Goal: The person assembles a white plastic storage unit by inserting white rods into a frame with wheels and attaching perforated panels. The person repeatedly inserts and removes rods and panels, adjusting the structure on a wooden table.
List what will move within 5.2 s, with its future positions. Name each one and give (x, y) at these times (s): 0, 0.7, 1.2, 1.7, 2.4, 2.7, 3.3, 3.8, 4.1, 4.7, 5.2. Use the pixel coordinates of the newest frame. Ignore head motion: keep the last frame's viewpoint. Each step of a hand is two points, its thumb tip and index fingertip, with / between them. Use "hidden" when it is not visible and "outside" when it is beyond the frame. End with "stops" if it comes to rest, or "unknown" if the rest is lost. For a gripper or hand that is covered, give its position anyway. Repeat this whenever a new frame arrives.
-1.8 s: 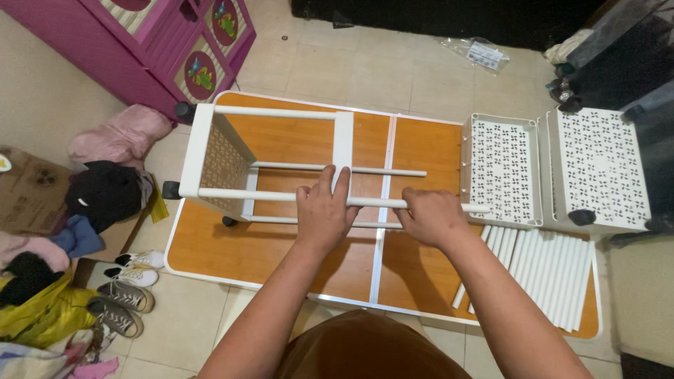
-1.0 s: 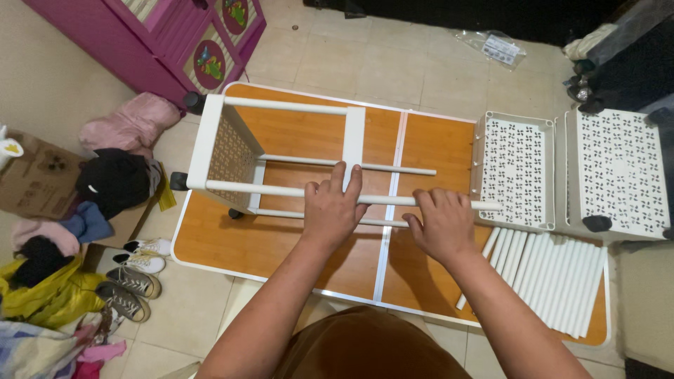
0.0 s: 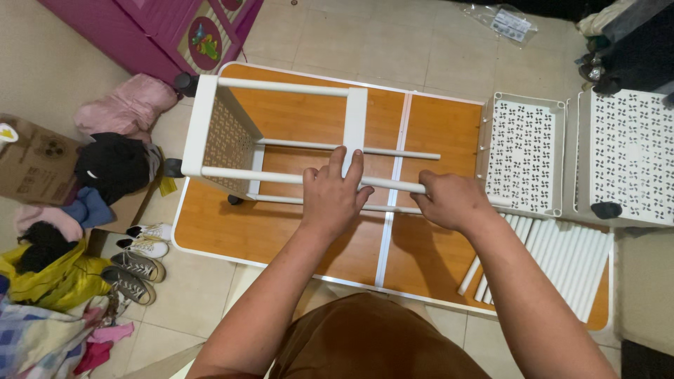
white wheeled cart frame: (272, 140) (245, 137) (245, 137) (245, 137) (245, 137) (245, 137) (275, 126) (281, 154) (301, 138) (301, 142) (293, 137)
white plastic rod: (437, 192) (444, 207) (460, 250) (466, 252) (484, 238) stops
white plastic rod: (392, 210) (392, 210) (392, 210) (392, 210) (392, 210) (392, 210) (401, 213) (413, 236) (412, 224) (416, 222) (418, 213)
left hand: (370, 192)/(359, 153) (445, 206)/(437, 173) (467, 225)/(459, 206) (471, 231)/(466, 217) (483, 233)/(476, 216) (415, 204)/(415, 182) (354, 160)/(341, 140) (362, 104)/(350, 72) (356, 179)/(346, 150) (347, 220)/(351, 179) (348, 215)/(348, 169)
right hand: (416, 196)/(427, 192) (427, 229)/(423, 230) (427, 297)/(418, 304) (436, 298)/(429, 299) (442, 288)/(439, 291) (407, 233)/(414, 214) (399, 223)/(402, 208) (411, 243)/(414, 236) (411, 231)/(418, 227) (412, 217)/(419, 218) (406, 225)/(412, 209)

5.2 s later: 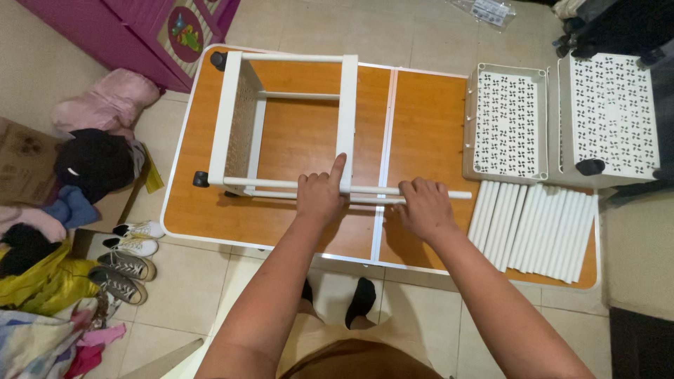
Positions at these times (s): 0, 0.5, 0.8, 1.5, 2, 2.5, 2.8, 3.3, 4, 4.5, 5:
white wheeled cart frame: (284, 126) (286, 126) (267, 124) (263, 121) (268, 122) (263, 118) (253, 117) stops
white plastic rod: (411, 193) (408, 196) (387, 186) (377, 188) (387, 185) (401, 192) (427, 191) (468, 206) (474, 227) (469, 212) (469, 212)
left hand: (342, 200)/(341, 154) (339, 202)/(341, 156) (322, 193)/(322, 150) (331, 200)/(330, 164) (339, 194)/(332, 187) (356, 193)/(356, 178) (395, 175)/(398, 169) (442, 169)/(433, 157) (452, 202)/(448, 191) (446, 211)/(441, 197) (339, 185)/(329, 163)
right hand: (399, 206)/(404, 191) (395, 205)/(409, 202) (379, 192)/(386, 187) (369, 201)/(377, 197) (380, 199)/(391, 192) (405, 210)/(407, 210) (417, 224)/(428, 213) (450, 261)/(444, 258) (437, 270)/(434, 270) (441, 279)/(434, 279) (366, 227)/(381, 204)

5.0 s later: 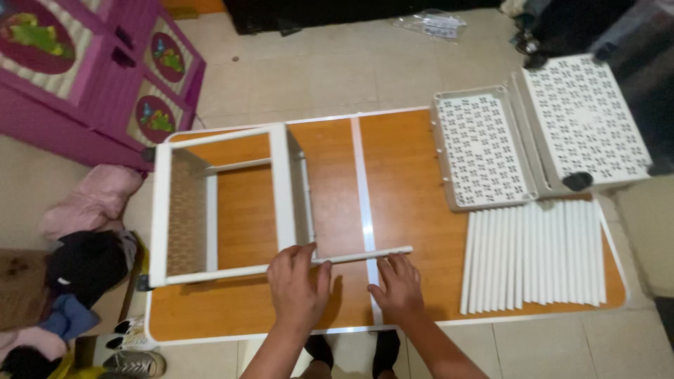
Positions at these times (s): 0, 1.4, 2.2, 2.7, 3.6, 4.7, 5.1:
white plastic rod: (363, 256) (395, 235) (391, 220) (391, 217) (389, 214) (393, 214) (396, 217)
left hand: (327, 263)/(311, 244) (306, 190)/(282, 160) (309, 253)/(293, 240) (330, 242)/(296, 204) stops
right hand: (371, 286)/(380, 258) (367, 246)/(380, 239) (366, 233)/(372, 229) (355, 229)/(358, 194) (359, 242)/(361, 206) (360, 232)/(371, 222) (367, 233)/(374, 228)

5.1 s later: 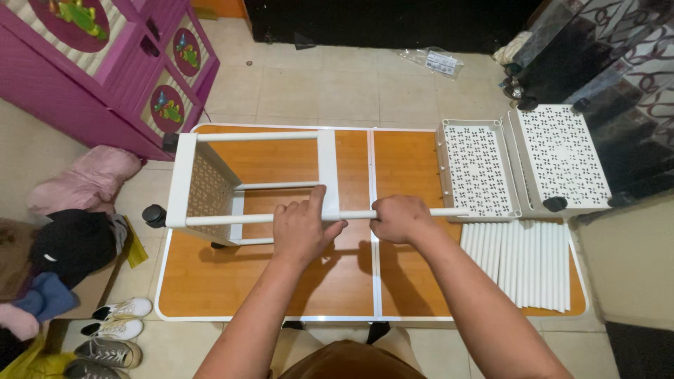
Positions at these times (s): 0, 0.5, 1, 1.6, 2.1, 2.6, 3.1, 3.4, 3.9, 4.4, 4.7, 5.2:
white plastic rod: (402, 213) (404, 211) (403, 213) (404, 209) (406, 210) (409, 218) (380, 220) (404, 223) (419, 263) (423, 284) (427, 284) (433, 280)
left hand: (344, 226)/(320, 187) (345, 224)/(321, 185) (344, 225)/(320, 187) (343, 223)/(339, 191) (343, 225)/(339, 190) (342, 222)/(338, 188) (366, 224)/(360, 200) (400, 213)/(396, 198) (409, 219)/(405, 212) (418, 238)/(409, 235) (425, 241)/(417, 237) (436, 257)/(429, 248)
right hand: (376, 223)/(382, 221) (382, 221)/(386, 219) (377, 214)/(380, 210) (367, 219)/(378, 207) (369, 222)/(384, 213) (366, 226)/(382, 226) (375, 233)/(384, 238) (390, 237)/(395, 237) (429, 309)/(421, 311) (426, 335)/(414, 338) (420, 340)/(409, 344) (424, 337)/(414, 336)

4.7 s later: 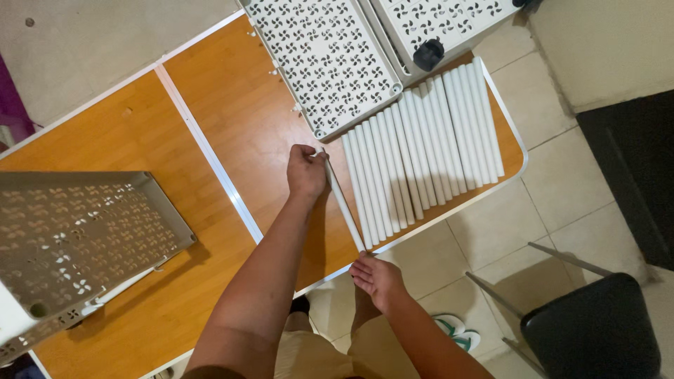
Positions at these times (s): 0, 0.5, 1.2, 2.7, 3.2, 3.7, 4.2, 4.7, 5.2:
white wheeled cart frame: (74, 247) (74, 247) (74, 247) (74, 247) (74, 247) (74, 247) (72, 220) (82, 229) (90, 225)
white plastic rod: (342, 202) (345, 197) (346, 188) (339, 174) (336, 177) (294, 201) stops
left hand: (322, 154)/(312, 153) (339, 169)/(329, 160) (343, 181)/(336, 170) (328, 201)/(322, 186) (296, 246)/(289, 224) (122, 289)/(94, 283) (118, 247)/(111, 242) (115, 271)/(105, 262) (156, 266)/(147, 265)
right hand: (364, 254)/(359, 258) (366, 250)/(360, 250) (375, 242)/(366, 247) (365, 241)/(360, 242) (340, 227)/(346, 218) (232, 211)/(241, 198) (94, 208)/(136, 199) (119, 204)/(148, 202) (128, 205)/(159, 205)

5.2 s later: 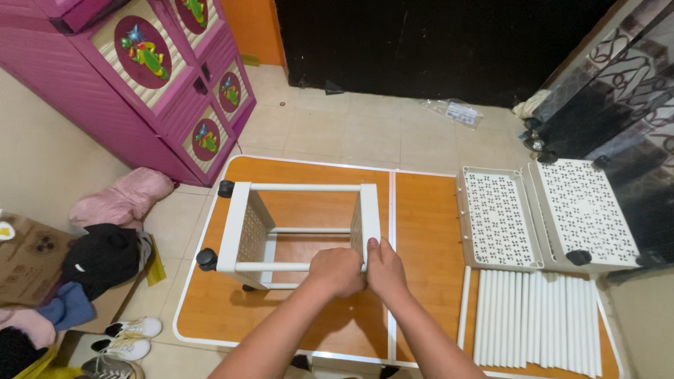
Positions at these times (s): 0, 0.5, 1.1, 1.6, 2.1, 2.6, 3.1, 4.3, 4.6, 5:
left hand: (358, 284)/(348, 280) (355, 269)/(347, 270) (355, 267)/(352, 268) (354, 282)/(355, 260) (360, 281)/(355, 268) (353, 281)/(351, 280) (356, 283)/(359, 265) (363, 285)/(360, 274) (358, 275)/(355, 275) (362, 280)/(361, 266)

